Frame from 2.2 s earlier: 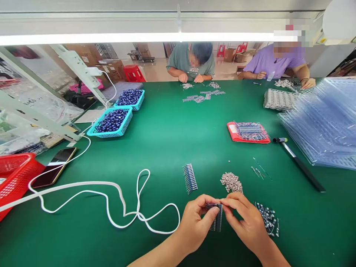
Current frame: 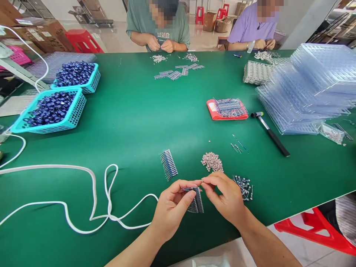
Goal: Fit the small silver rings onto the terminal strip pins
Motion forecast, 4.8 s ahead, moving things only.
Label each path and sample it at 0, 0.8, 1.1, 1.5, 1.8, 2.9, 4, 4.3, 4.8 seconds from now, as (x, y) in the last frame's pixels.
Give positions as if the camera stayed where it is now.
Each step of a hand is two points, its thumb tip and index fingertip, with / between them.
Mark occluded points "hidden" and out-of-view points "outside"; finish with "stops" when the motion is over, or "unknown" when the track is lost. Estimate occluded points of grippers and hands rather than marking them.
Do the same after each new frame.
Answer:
right hand: (205, 184)/(202, 182) (206, 185)/(201, 182) (206, 187)/(202, 185) (206, 187)/(202, 186) (206, 186)/(203, 187) (208, 186)/(204, 187) (206, 190)/(204, 192) stops

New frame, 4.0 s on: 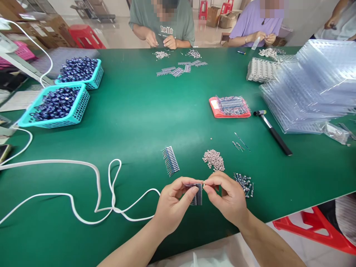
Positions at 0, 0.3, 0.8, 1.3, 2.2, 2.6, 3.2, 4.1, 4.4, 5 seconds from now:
left hand: (197, 188)/(200, 186) (197, 188)/(201, 186) (195, 187)/(199, 185) (194, 184)/(195, 180) (198, 185)/(200, 180) (197, 185)/(200, 182) stops

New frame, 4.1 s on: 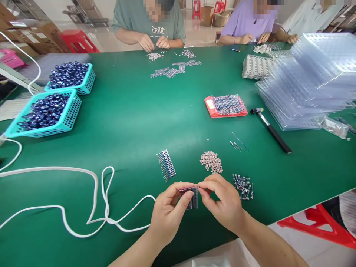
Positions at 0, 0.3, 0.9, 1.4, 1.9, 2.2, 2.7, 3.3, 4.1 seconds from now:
left hand: (191, 192)/(194, 188) (190, 191)/(193, 187) (190, 192)/(194, 188) (191, 192)/(194, 188) (191, 193)/(193, 188) (191, 197)/(197, 190) (191, 204)/(199, 195) (189, 197)/(194, 191) (192, 196)/(197, 195)
right hand: (203, 190)/(199, 187) (204, 188)/(201, 187) (204, 188)/(201, 186) (204, 187)/(201, 187) (204, 187)/(201, 187) (206, 188)/(200, 187) (206, 190)/(200, 189) (206, 192)/(202, 192) (203, 195)/(201, 195)

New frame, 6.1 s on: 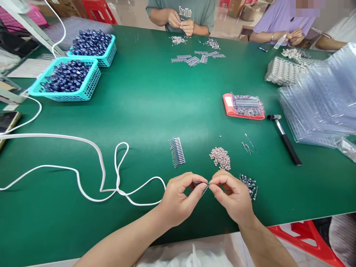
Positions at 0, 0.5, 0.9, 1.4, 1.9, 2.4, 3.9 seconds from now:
blue terminal strip with metal pins: (200, 190) (200, 194) (201, 198) (201, 199) (201, 201) (204, 192) (202, 195)
left hand: (205, 185)/(208, 187) (206, 187)/(209, 193) (208, 189)/(211, 196) (208, 189)/(212, 196) (208, 191)/(211, 199) (207, 183)/(209, 183) (206, 185)/(209, 183)
right hand: (212, 186)/(211, 188) (212, 190)/(211, 190) (212, 195)/(211, 188) (212, 195)/(213, 190) (211, 195)/(213, 190) (212, 190)/(212, 185) (214, 187)/(213, 187)

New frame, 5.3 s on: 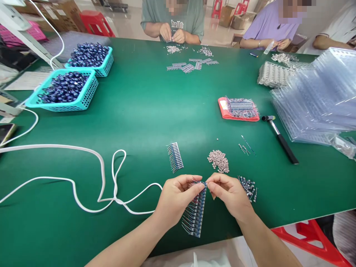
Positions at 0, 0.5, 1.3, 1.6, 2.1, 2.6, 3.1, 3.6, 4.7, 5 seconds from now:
blue terminal strip with metal pins: (195, 210) (196, 209) (201, 196) (204, 202) (194, 189) (197, 192) (202, 194) (206, 197) stops
loose terminal pin: hidden hidden hidden (209, 192) (208, 205) stops
left hand: (205, 186)/(204, 181) (204, 188)/(204, 180) (205, 188)/(205, 190) (208, 192)/(207, 200) (199, 178)/(197, 181) (203, 183)/(201, 180) (203, 186)/(201, 187) (205, 189)/(203, 191) (205, 188)/(203, 188) (204, 188)/(202, 188)
right hand: (209, 183)/(207, 188) (209, 184)/(207, 189) (212, 185)/(210, 187) (214, 186)/(211, 189) (214, 184)/(209, 185) (217, 169)/(216, 172) (214, 180)/(210, 179) (216, 183)/(212, 181) stops

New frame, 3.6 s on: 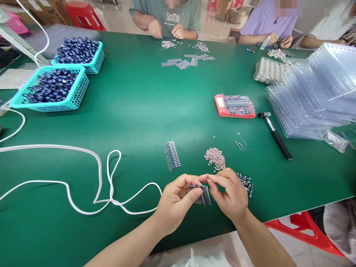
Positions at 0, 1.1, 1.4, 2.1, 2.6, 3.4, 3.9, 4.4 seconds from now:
left hand: (201, 188)/(200, 189) (201, 187)/(199, 187) (200, 186)/(198, 186) (198, 183)/(196, 183) (200, 189)/(199, 189) (200, 190)/(200, 191) (202, 188)/(199, 188) (200, 195)/(204, 192)

